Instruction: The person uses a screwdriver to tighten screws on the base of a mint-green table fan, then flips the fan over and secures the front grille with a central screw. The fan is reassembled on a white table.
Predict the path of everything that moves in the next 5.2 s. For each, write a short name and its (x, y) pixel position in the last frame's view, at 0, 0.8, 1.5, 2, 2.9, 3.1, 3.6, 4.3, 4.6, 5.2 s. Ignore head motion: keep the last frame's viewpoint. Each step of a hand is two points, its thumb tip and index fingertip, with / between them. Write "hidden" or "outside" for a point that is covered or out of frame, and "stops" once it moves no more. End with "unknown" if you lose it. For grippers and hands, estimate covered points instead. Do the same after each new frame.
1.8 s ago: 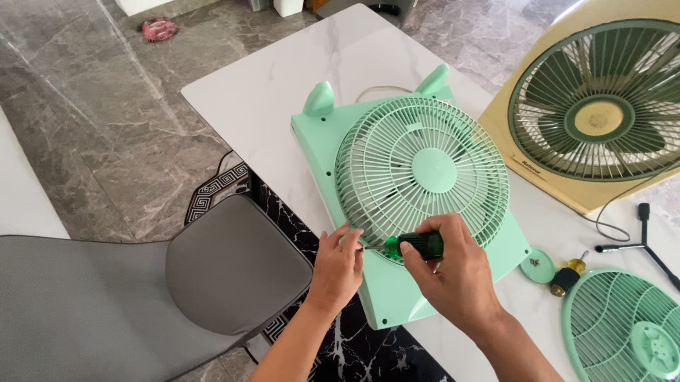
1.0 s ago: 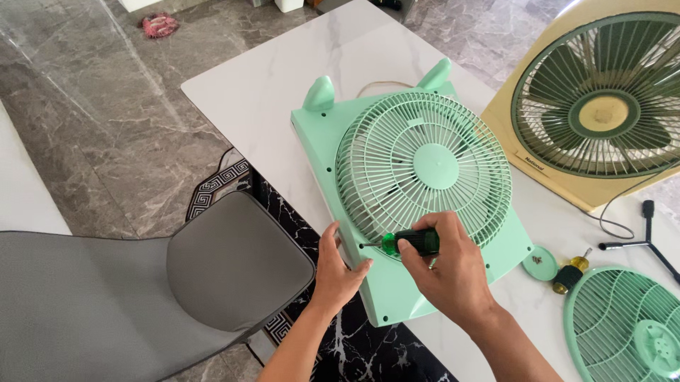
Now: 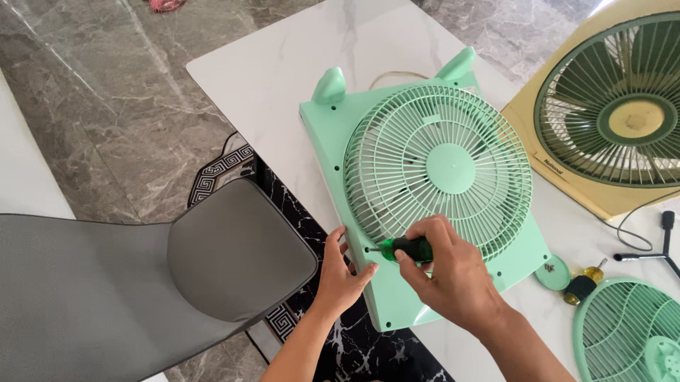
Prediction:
green and black screwdriver: (404, 249) (388, 257) (378, 258) (373, 264) (383, 266) (384, 258) (386, 259) (389, 261) (393, 251) (388, 260)
left hand: (376, 264)/(344, 227) (379, 268)/(357, 231) (377, 258)/(370, 248) (382, 264)/(377, 235) (390, 273)/(386, 240) (397, 274)/(385, 241) (398, 271)/(395, 240) (399, 270)/(392, 235) (396, 268)/(391, 242) (388, 268)/(386, 236)
right hand: (399, 258)/(415, 234) (381, 270)/(387, 249) (383, 268)/(384, 246) (367, 262)/(369, 244) (369, 277)/(369, 251) (381, 251)/(402, 245) (379, 257)/(410, 246) (389, 266)/(391, 246) (385, 256)/(423, 242) (389, 269)/(383, 247)

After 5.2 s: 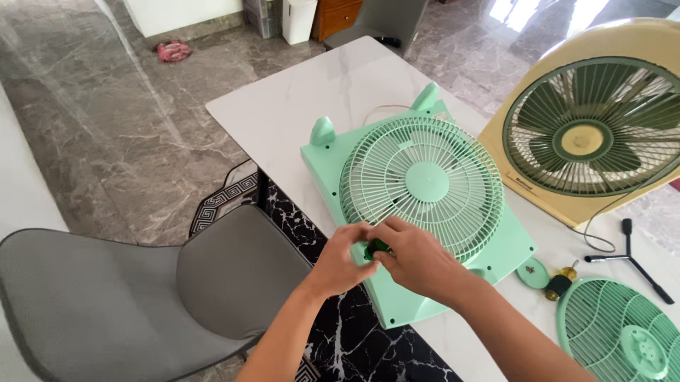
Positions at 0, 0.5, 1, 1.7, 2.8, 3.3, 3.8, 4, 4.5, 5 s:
green and black screwdriver: (375, 249) (380, 248) (375, 248) (369, 254) (366, 250) (369, 250) (374, 253) (382, 246) (414, 201) (408, 186)
left hand: (377, 264)/(374, 237) (375, 270)/(346, 245) (379, 271)/(343, 237) (381, 267)/(347, 232) (378, 272)/(345, 234) (377, 272)/(346, 235) (377, 275)/(347, 236) (382, 273)/(348, 234) (375, 274)/(346, 235) (327, 199)/(305, 195)
right hand: (376, 257)/(370, 240) (375, 254)/(401, 250) (369, 251)/(392, 247) (367, 256)/(369, 238) (355, 257)/(387, 248) (358, 252)/(388, 246) (374, 260)/(380, 246) (381, 247)/(390, 232) (425, 194)/(429, 182) (421, 179)/(424, 169)

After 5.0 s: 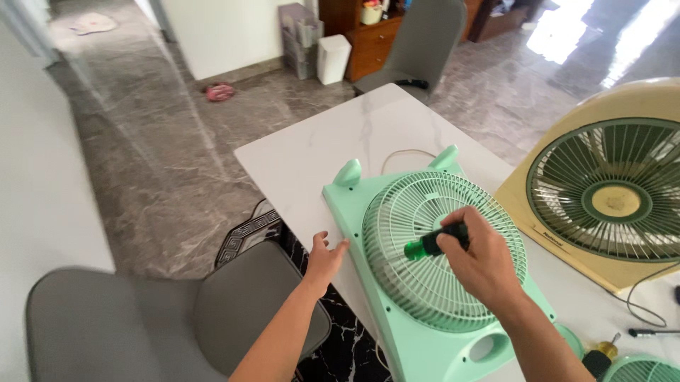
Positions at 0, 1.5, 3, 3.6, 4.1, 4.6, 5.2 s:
mint-green box fan: (440, 265) (440, 265) (440, 265) (435, 266) (417, 264) (427, 264) (420, 261)
green and black screwdriver: (428, 245) (364, 220) (373, 215) (596, 245) (672, 295) (636, 306) (595, 301)
left hand: (347, 242)/(325, 235) (356, 225)/(345, 227) (353, 225)/(348, 224) (383, 203)/(363, 176) (513, 327)/(524, 272) (506, 337)/(521, 295) (520, 296)/(526, 276)
right hand: (443, 239)/(447, 227) (366, 226)/(373, 212) (369, 216)/(390, 205) (623, 242)/(652, 246) outside (651, 303)/(665, 296) (601, 301)/(613, 289)

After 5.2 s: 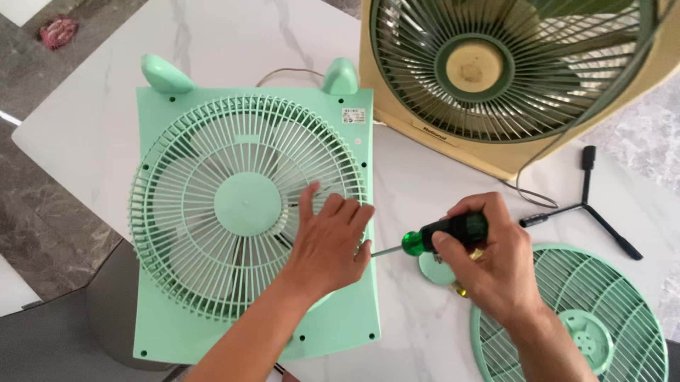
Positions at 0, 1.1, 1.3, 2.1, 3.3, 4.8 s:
green and black screwdriver: (433, 238) (398, 257) (398, 265) (393, 270) (398, 264) (393, 271)
left hand: (363, 243)/(366, 216) (369, 224)/(369, 223) (371, 226)/(371, 225) (364, 245)/(377, 239) (392, 271)/(388, 246) (392, 270)/(387, 241)
right hand: (439, 237)/(457, 214) (396, 265)/(406, 244) (399, 272)/(407, 251) (398, 286)/(396, 263) (400, 280)/(394, 241) (399, 265)/(411, 255)

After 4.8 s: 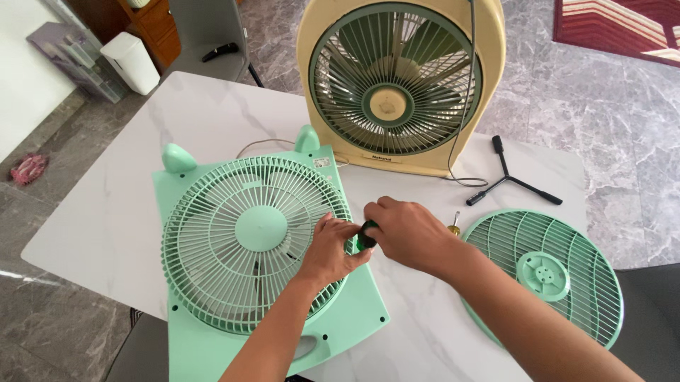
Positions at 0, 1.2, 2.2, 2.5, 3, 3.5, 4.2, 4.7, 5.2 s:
right hand: (368, 230)/(374, 224) (354, 229)/(380, 228) (356, 232)/(384, 226) (365, 237)/(371, 234) (363, 240)/(370, 230) (363, 243)/(366, 238) (352, 233)/(378, 224) (361, 234)/(368, 224) (366, 241)/(360, 226)

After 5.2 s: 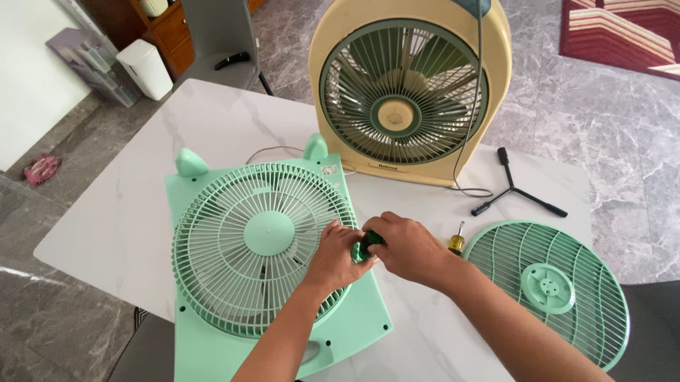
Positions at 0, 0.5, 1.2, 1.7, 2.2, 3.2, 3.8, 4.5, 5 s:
mint-green box fan: (270, 260) (270, 260) (270, 260) (270, 260) (270, 260) (277, 269) (276, 270) (246, 273) (186, 184)
green and black screwdriver: (367, 246) (370, 244) (400, 209) (445, 231) (414, 243) (373, 293) stops
left hand: (375, 261)/(363, 243) (374, 260)/(364, 239) (374, 264)/(362, 241) (372, 263)/(368, 234) (369, 261)/(368, 246) (207, 316)/(178, 312) (206, 324)/(210, 321) (141, 311)/(153, 307) outside/(27, 164)
right hand: (373, 250)/(367, 235) (354, 240)/(387, 234) (411, 199)/(430, 203) (459, 241)/(455, 242) (408, 259)/(419, 259) (371, 282)/(388, 272) (364, 292)/(389, 273) (360, 280)/(380, 256) (319, 109)/(327, 118)

